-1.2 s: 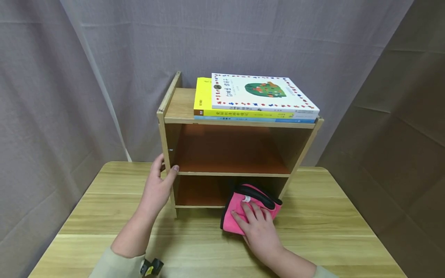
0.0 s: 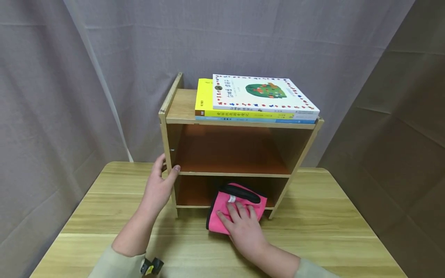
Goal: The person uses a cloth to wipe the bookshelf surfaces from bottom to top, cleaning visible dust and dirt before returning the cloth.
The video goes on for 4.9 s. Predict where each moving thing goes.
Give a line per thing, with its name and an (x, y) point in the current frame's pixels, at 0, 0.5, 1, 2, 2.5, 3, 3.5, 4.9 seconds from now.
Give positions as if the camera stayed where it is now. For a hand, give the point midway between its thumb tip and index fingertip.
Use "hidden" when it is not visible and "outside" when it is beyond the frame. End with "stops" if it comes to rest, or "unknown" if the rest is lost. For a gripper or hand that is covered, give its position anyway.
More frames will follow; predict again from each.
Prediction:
pink cloth with black trim: (235, 208) (229, 208) (221, 207) (205, 207) (200, 207) (200, 205) (201, 203) (192, 207)
right hand: (232, 218) (224, 217) (216, 218) (200, 220) (195, 219) (197, 213) (198, 209) (185, 214)

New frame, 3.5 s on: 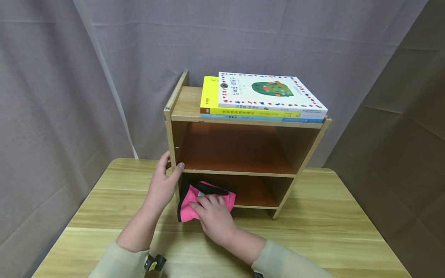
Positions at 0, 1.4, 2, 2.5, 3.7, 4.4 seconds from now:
pink cloth with black trim: (204, 201) (196, 204) (195, 206) (194, 209) (189, 223) (189, 228)
right hand: (202, 207) (189, 211) (188, 214) (188, 218) (188, 233) (194, 234)

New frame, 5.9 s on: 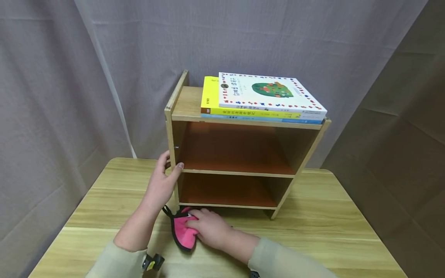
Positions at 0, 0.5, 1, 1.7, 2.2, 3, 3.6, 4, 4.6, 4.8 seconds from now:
pink cloth with black trim: (185, 228) (191, 230) (204, 233) (240, 201) (249, 197) (261, 195) (260, 196) (263, 194) (269, 194) (269, 194)
right hand: (196, 229) (202, 231) (216, 236) (248, 205) (259, 195) (272, 194) stops

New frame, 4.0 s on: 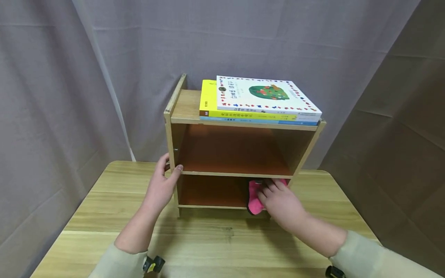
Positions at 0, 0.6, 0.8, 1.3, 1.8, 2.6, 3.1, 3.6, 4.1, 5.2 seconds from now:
pink cloth with black trim: (261, 195) (267, 195) (267, 195) (267, 193) (264, 192) (255, 194) (254, 195) (252, 196) (247, 196) (225, 196)
right hand: (271, 197) (273, 196) (272, 196) (265, 200) (257, 195) (250, 199) (245, 201) (242, 201) (236, 204) (215, 205)

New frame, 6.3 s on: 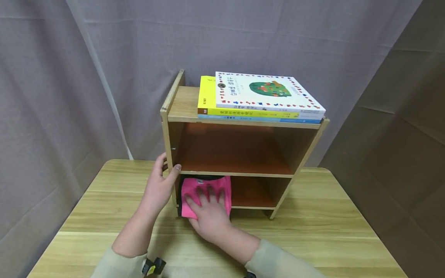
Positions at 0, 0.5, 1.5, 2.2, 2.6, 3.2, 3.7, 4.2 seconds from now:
pink cloth with black trim: (205, 195) (202, 196) (205, 192) (202, 188) (196, 187) (191, 186) (188, 189) (188, 188)
right hand: (195, 206) (192, 206) (195, 194) (195, 182) (192, 181) (188, 180) (190, 188) (196, 191)

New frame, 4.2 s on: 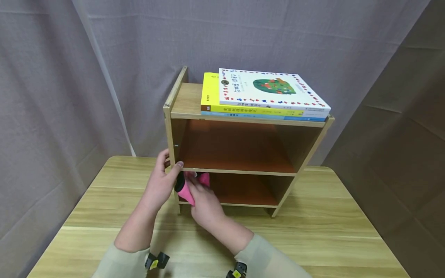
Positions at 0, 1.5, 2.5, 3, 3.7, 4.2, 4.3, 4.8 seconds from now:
pink cloth with black trim: (191, 185) (195, 192) (203, 191) (219, 194) (248, 207) (270, 218) (274, 220) (298, 225)
right hand: (198, 188) (191, 203) (211, 205) (228, 205) (255, 218) (278, 231) (282, 233) (306, 239)

